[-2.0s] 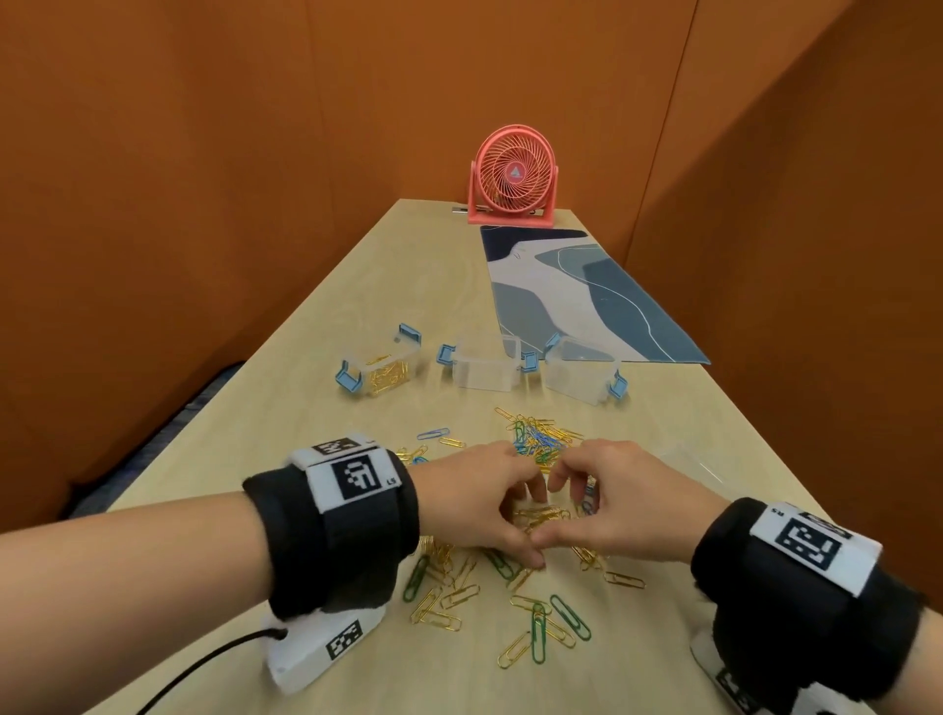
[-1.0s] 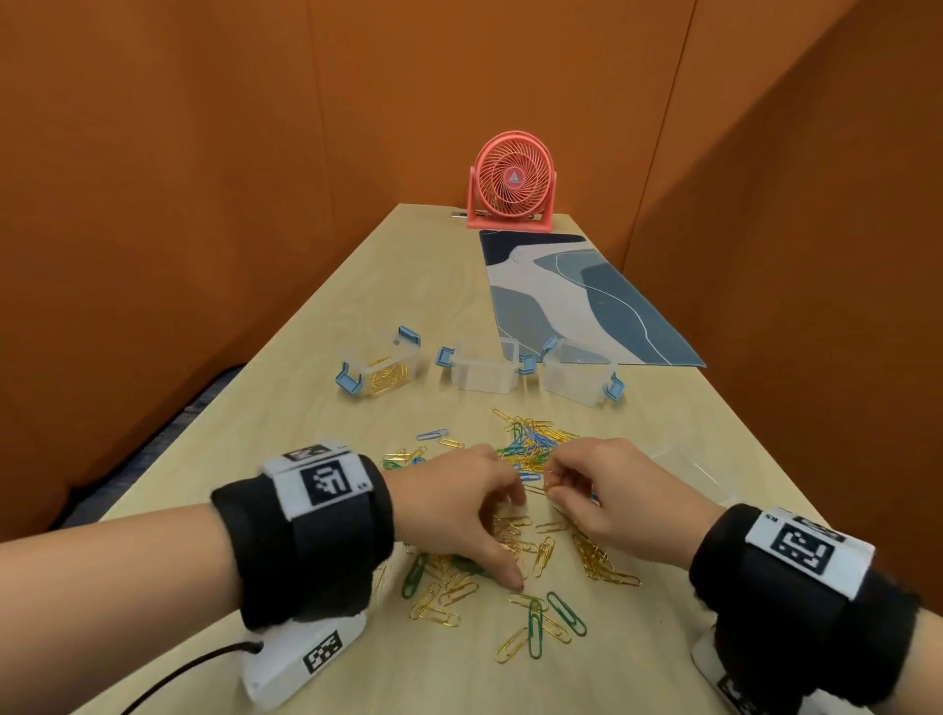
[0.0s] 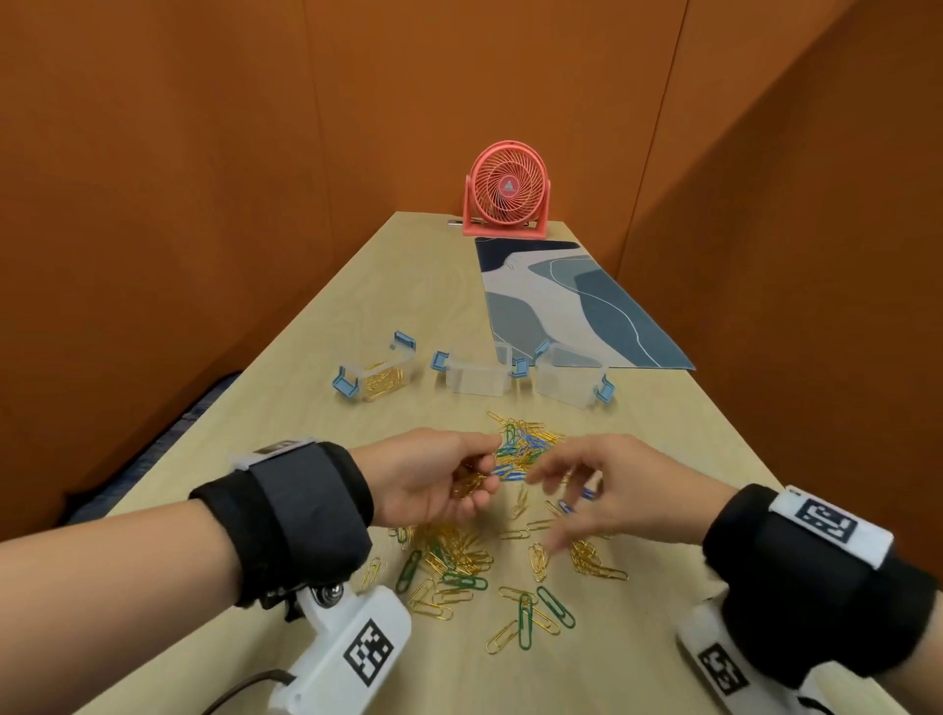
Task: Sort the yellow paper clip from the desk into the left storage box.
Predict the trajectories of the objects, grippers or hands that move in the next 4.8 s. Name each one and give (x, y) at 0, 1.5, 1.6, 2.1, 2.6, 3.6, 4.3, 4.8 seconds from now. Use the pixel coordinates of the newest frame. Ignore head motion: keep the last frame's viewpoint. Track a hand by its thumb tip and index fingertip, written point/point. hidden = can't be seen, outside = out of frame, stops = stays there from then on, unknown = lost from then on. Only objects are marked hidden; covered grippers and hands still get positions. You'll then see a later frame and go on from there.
bunch of yellow paper clips: (470, 481) (486, 469) (449, 423) (385, 379) (385, 379) hidden hidden hidden
pile of mixed colored paper clips: (486, 531) (486, 531) (486, 531) (486, 531) (486, 531) (471, 504) (468, 502) (467, 510)
left hand: (503, 436)/(491, 466) (509, 443)/(516, 465) (473, 405)/(475, 416) (404, 279)/(414, 312) (386, 550)/(363, 531) (515, 475)/(528, 455) (458, 543)/(485, 468) (461, 515)/(462, 506)
right hand: (534, 543)/(515, 481) (513, 459)/(514, 448) (533, 474)/(536, 454) (555, 610)/(536, 483) (503, 537)/(500, 522) (518, 480)/(505, 463) (487, 533)/(469, 498) (474, 569)/(445, 506)

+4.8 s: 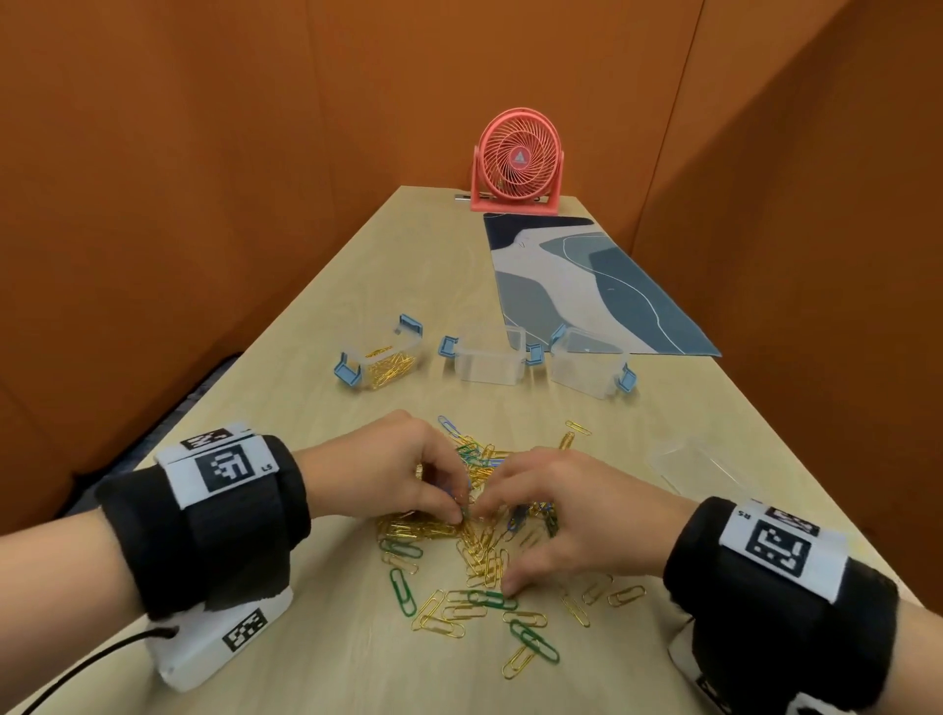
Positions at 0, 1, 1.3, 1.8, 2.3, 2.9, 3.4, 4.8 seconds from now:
bunch of yellow paper clips: hidden hidden (469, 516) (481, 464) hidden hidden hidden (385, 322)
left hand: (473, 519)/(474, 508) (472, 535)/(488, 482) (474, 526)/(477, 508) (486, 459)/(505, 489) (507, 574)/(510, 466) (495, 488)/(481, 504) (480, 553)/(482, 508) (394, 280)/(414, 308)
right hand: (488, 582)/(455, 509) (509, 493)/(521, 498) (510, 483)/(518, 489) (484, 467)/(484, 464) (526, 608)/(499, 491) (553, 495)/(536, 508) (512, 561)/(490, 522) (572, 636)/(579, 570)

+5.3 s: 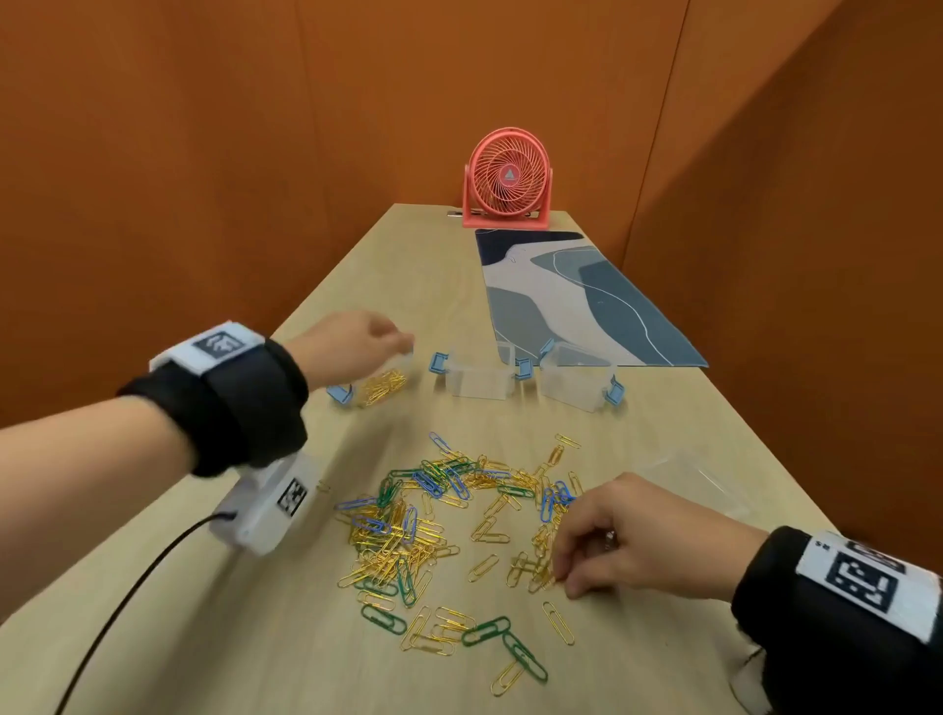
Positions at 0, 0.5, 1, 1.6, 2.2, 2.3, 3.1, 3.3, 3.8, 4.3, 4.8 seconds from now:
bunch of yellow paper clips: hidden hidden hidden (493, 562) (433, 441) (429, 443) (399, 453) (392, 456) (412, 478) (433, 501) (456, 525)
pile of mixed colored paper clips: (460, 528) (460, 528) (498, 543) (496, 550) (447, 551) stops
left hand: (416, 330)/(410, 351) (490, 467)/(496, 434) (514, 546)/(530, 499) (494, 572)/(515, 556) (435, 434)/(456, 448) (443, 414)/(453, 431) (448, 479)/(436, 484) (416, 439)/(399, 460) (425, 598)/(439, 560) (453, 503)/(434, 525) (487, 472)/(506, 508)
right hand: (555, 588)/(551, 578) (544, 534)/(547, 468) (539, 548)/(524, 520) (522, 547)/(512, 500) (508, 529)/(488, 486) (499, 538)/(467, 472) (479, 501)/(474, 494) (466, 522)/(469, 511) (485, 559)/(485, 556) (485, 528)/(482, 528) (458, 513)/(449, 478)

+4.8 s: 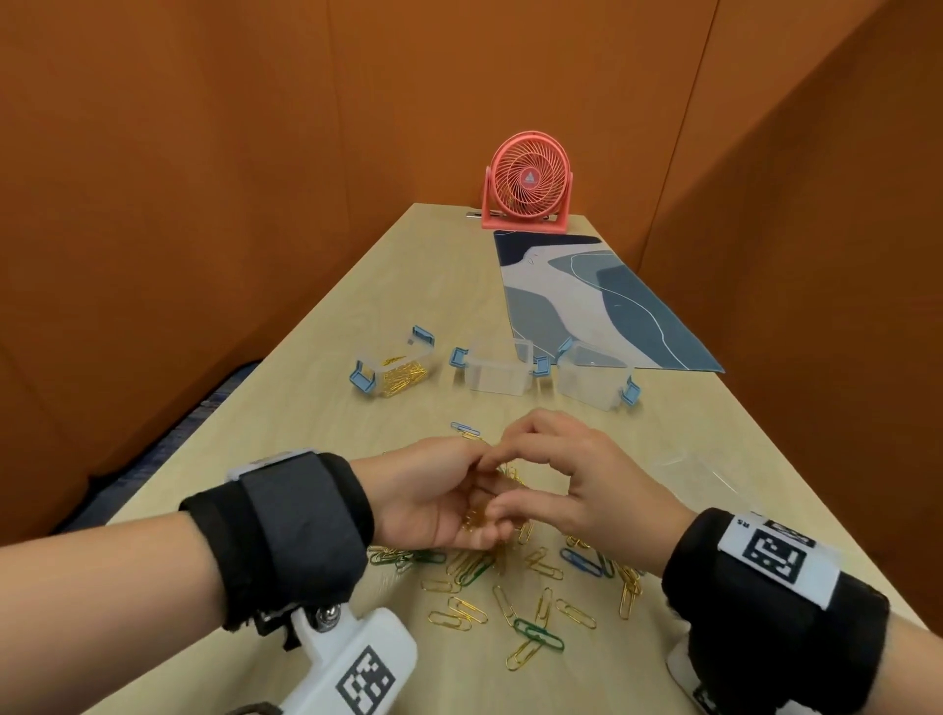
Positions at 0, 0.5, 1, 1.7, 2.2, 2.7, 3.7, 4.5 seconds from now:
bunch of yellow paper clips: (474, 516) (390, 329) (403, 380) hidden hidden hidden hidden hidden
pile of mixed colored paper clips: (494, 553) (494, 553) (494, 553) (456, 533) (455, 530) (460, 537) stops
left hand: (506, 465)/(525, 501) (395, 257)/(431, 305) (329, 476)/(320, 482) (441, 558)/(464, 486) (408, 564)/(465, 527) (443, 466)/(437, 469) (412, 571)/(466, 493) (404, 539)/(430, 507)
right hand: (480, 501)/(471, 469) (574, 466)/(564, 450) (577, 470)/(550, 465) (467, 572)/(446, 503) (468, 568)/(446, 504) (503, 506)/(487, 513) (493, 489)/(462, 492) (499, 484)/(470, 485)

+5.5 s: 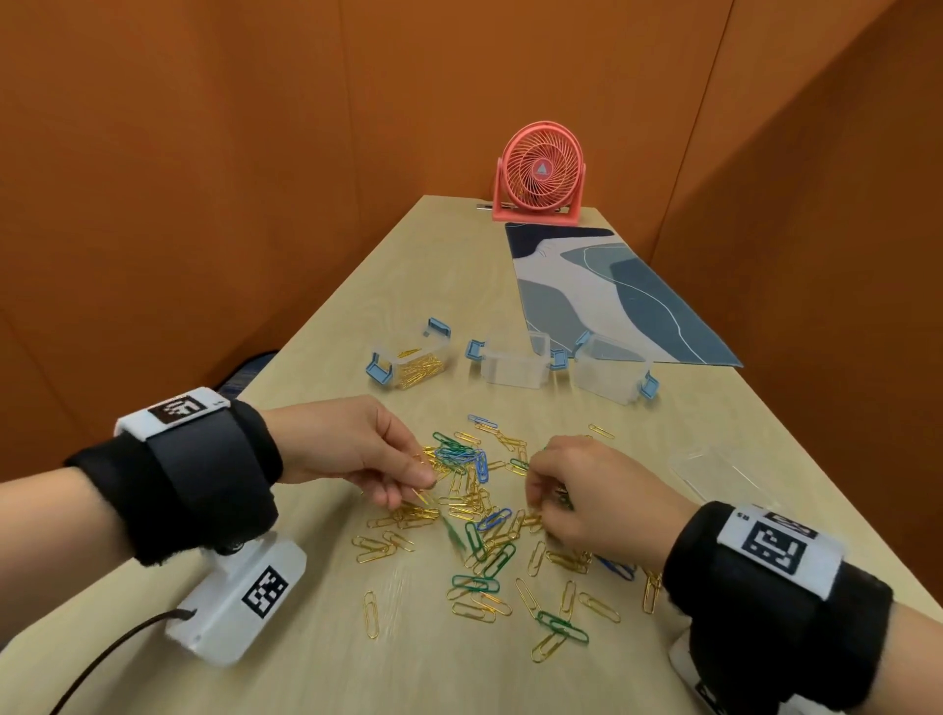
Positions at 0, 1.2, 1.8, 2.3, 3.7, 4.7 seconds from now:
bunch of yellow paper clips: (423, 495) (467, 481) (454, 502) (443, 520) (491, 467) (419, 369)
left hand: (433, 484)/(437, 490) (464, 466)/(476, 469) (451, 527)/(491, 484) (444, 527)/(478, 513) (501, 444)/(517, 453) (444, 306)/(439, 321)
right hand: (536, 495)/(518, 495) (520, 478)/(512, 485) (520, 494)/(510, 498) (522, 494)/(511, 503) (506, 457)/(501, 453) (565, 619)/(546, 550)

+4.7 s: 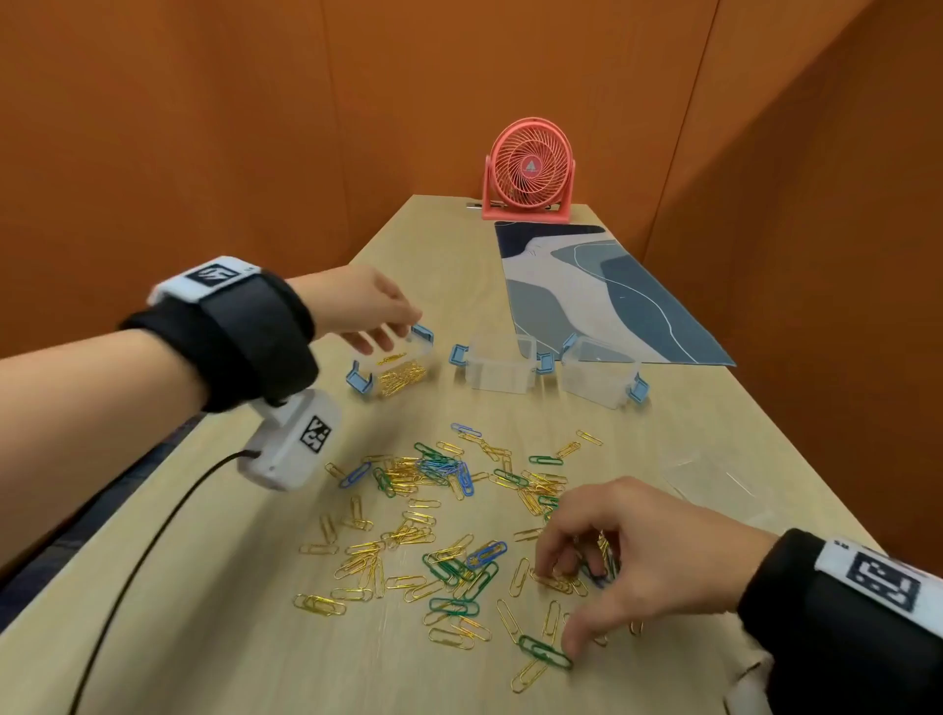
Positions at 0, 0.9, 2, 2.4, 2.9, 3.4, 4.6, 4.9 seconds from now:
bunch of yellow paper clips: hidden hidden (427, 542) (398, 478) (351, 456) hidden (381, 440) (366, 437)
pile of mixed colored paper clips: (471, 531) (471, 531) (471, 531) (471, 531) (471, 531) (437, 540) (477, 525) (477, 525)
left hand: (423, 312)/(419, 327) (360, 625)/(386, 514) (429, 542)/(445, 533) (402, 464)/(420, 468) (386, 442)/(403, 459) (406, 560)/(398, 496) (395, 428)/(395, 434) (404, 416)/(360, 431)
right hand: (546, 648)/(528, 571) (527, 631)/(523, 524) (539, 497)/(537, 501) (525, 502)/(514, 474) (458, 523)/(444, 501) (438, 582)/(429, 506) (502, 446)/(489, 437) (456, 497)/(450, 451)

